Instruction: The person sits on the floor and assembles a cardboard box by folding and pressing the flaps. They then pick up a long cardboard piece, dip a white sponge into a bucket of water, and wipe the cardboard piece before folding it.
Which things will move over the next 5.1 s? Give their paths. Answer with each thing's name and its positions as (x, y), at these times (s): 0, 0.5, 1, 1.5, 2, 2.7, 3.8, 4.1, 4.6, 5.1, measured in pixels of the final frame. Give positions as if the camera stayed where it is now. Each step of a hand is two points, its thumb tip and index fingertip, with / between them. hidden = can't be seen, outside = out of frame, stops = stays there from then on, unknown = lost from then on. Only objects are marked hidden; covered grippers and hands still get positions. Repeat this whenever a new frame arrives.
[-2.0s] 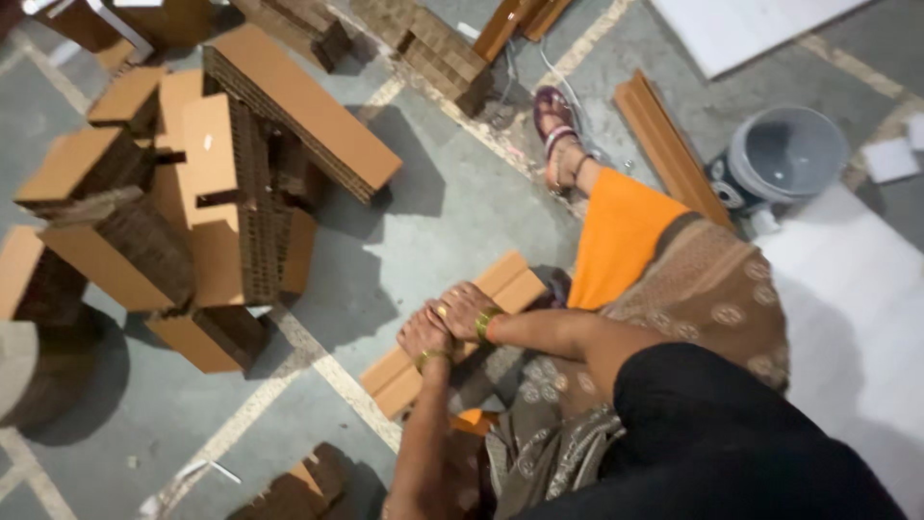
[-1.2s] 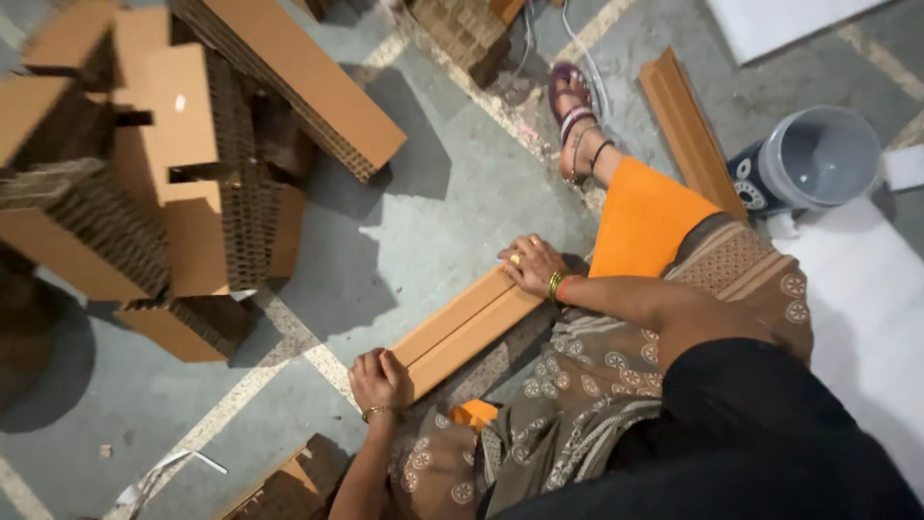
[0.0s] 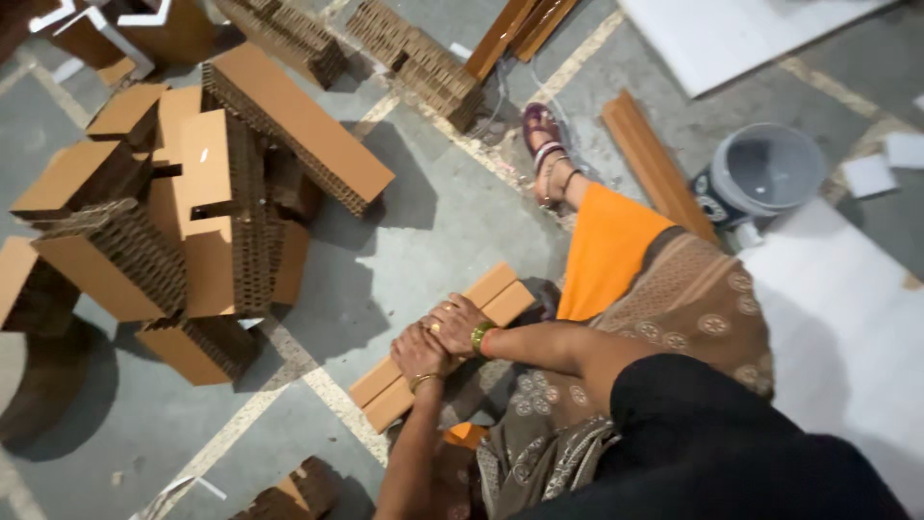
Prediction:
left hand: (431, 331)/(419, 321) (385, 374)/(372, 364) (381, 371)/(369, 363) (427, 349)/(410, 335) (428, 344)/(411, 332) (359, 377)/(356, 369) (355, 350)/(360, 352) (383, 342)/(378, 335) (428, 311)/(427, 311) (375, 343)/(376, 350)
right hand: (434, 335)/(427, 319) (479, 293)/(477, 284) (472, 296)/(467, 278) (428, 347)/(412, 328) (427, 346)/(416, 330) (469, 299)/(464, 286) (470, 268)/(466, 256) (447, 293)/(444, 277) (433, 313)/(428, 304) (464, 282)/(463, 275)

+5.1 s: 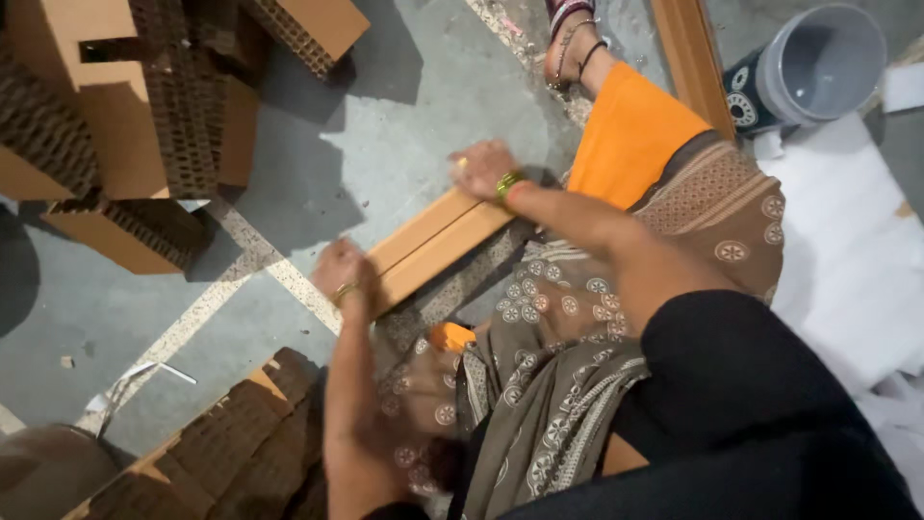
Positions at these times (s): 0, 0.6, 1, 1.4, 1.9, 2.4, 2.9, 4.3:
honeycomb cardboard block with two edge strips: (430, 244) (427, 253) (435, 250) (432, 250) (486, 149) (598, 216) (497, 305) hidden
left hand: (349, 242)/(350, 248) (317, 267)/(328, 272) (296, 303)/(315, 309) (306, 312)/(338, 296) (643, 467)/outside (604, 362)/(543, 403) (572, 442)/(491, 498) outside
right hand: (454, 177)/(452, 168) (463, 169)/(459, 155) (499, 156)/(503, 130) (490, 166)/(485, 156) (509, 200)/(464, 213) (536, 246)/(490, 256) (508, 296)/(466, 305) (496, 312)/(479, 288)

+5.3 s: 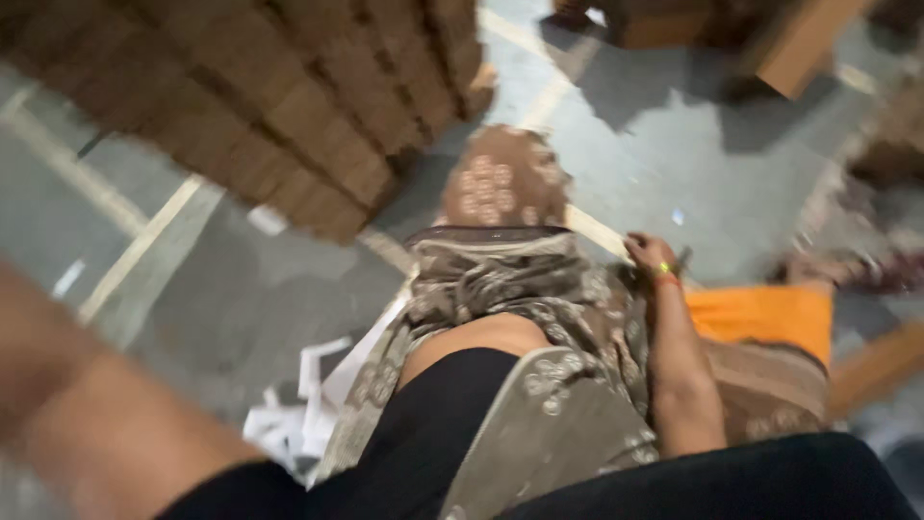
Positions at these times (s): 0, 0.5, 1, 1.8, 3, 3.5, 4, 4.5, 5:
long honeycomb cardboard block: (801, 43) (801, 43) (801, 43) outside outside (864, 107) stops
long folded cardboard edge strip: hidden hidden outside outside outside outside (733, 166) (692, 140) (698, 150)
right hand: (620, 234)/(625, 226) (655, 249)/(654, 244) (861, 263)/(874, 268) outside outside outside (818, 272)/(826, 285) (803, 210)/(793, 216) (713, 220)/(758, 169)

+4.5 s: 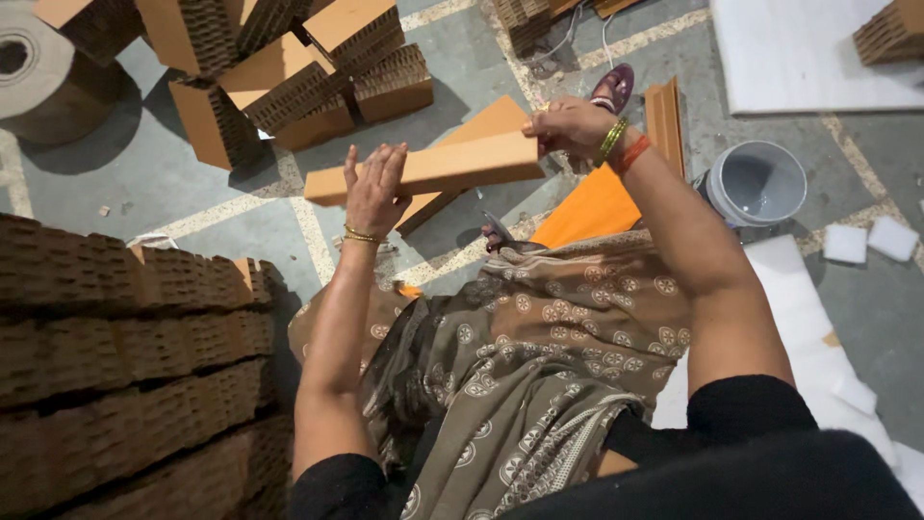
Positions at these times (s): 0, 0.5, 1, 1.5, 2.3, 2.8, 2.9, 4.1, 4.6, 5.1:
long folded cardboard edge strip: (426, 169) (437, 170) (453, 165) (454, 163) (478, 144) (454, 128) (448, 130) (448, 150) (457, 152) (454, 156)
left hand: (406, 194)/(405, 146) (443, 198)/(423, 152) (435, 187)/(435, 154) (448, 176)/(437, 166) (407, 173)/(402, 140) (376, 160)/(365, 158) (372, 162)/(361, 153) (351, 183)/(336, 188) (395, 185)/(381, 159) (436, 165)/(434, 156)
right hand: (529, 128)/(529, 135) (496, 183)/(479, 132) (503, 173)/(492, 142) (485, 161)/(472, 142) (438, 170)/(427, 132) (464, 138)/(447, 112) (494, 128)/(475, 99) (540, 123)/(535, 113) (491, 142)/(479, 135) (488, 144)/(472, 139)

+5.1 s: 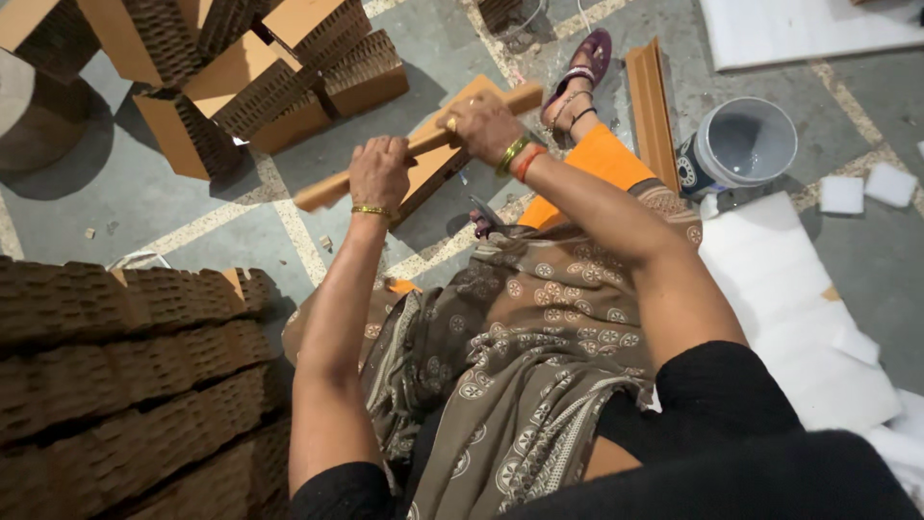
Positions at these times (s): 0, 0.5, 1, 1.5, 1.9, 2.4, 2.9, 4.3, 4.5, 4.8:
long folded cardboard edge strip: (422, 144) (444, 168) (460, 145) (466, 140) (482, 120) (425, 145) (408, 174) (369, 154) (350, 160) (328, 154)
left hand: (408, 155)/(404, 145) (425, 186)/(422, 166) (417, 205)/(412, 187) (418, 200)/(451, 209) (385, 196)/(447, 187) (292, 224)/(279, 191) (311, 209)/(290, 187) (377, 172)/(360, 147) (378, 165)/(367, 162) (345, 159)/(329, 144)
right hand: (458, 127)/(441, 123) (502, 140)/(489, 126) (513, 115)/(503, 85) (548, 41)/(509, 20) (567, 20)/(543, 5) (533, 99)/(537, 78) (508, 193)/(489, 123) (429, 175)/(426, 161) (420, 202)/(406, 159) (448, 184)/(433, 161)

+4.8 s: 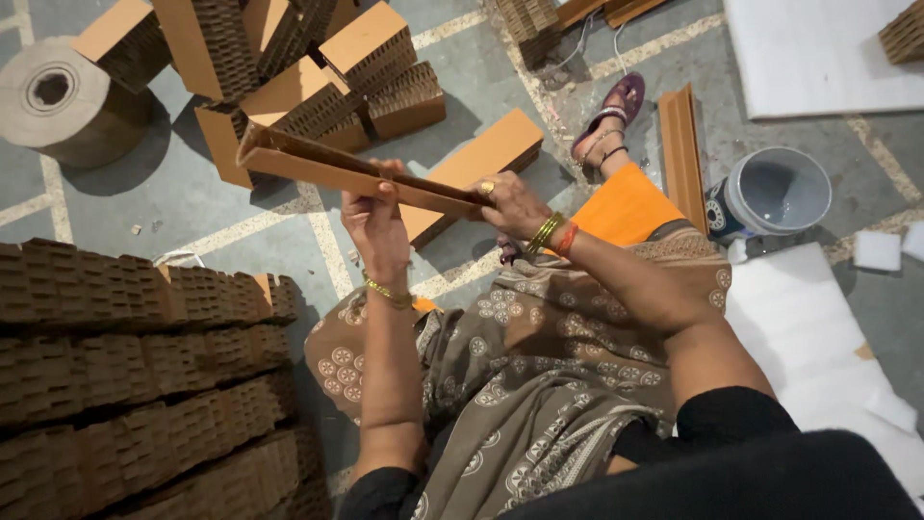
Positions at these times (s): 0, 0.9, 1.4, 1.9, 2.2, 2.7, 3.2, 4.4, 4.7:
long honeycomb cardboard block: (469, 168) (469, 168) (469, 168) (469, 168) (469, 168) (469, 168) (476, 153) (438, 201) (438, 204)
long folded cardboard edge strip: (372, 176) (307, 152) (366, 184) (474, 196) (487, 207) (476, 200) (483, 183) (445, 222) (445, 222)
left hand: (389, 182)/(376, 167) (426, 194)/(409, 178) (372, 193)/(353, 170) (393, 245)/(392, 236) (422, 263)/(424, 259) (422, 252)/(412, 248) (458, 227)/(427, 170) (442, 244)/(422, 186) (441, 240)/(424, 189)
right hand: (480, 212)/(467, 189) (469, 210)/(465, 197) (503, 194)/(495, 177) (562, 151)/(560, 150) (555, 157)/(553, 157) (537, 144)/(548, 139) (532, 141)/(541, 140) (510, 212)/(473, 173) (509, 211)/(470, 171)

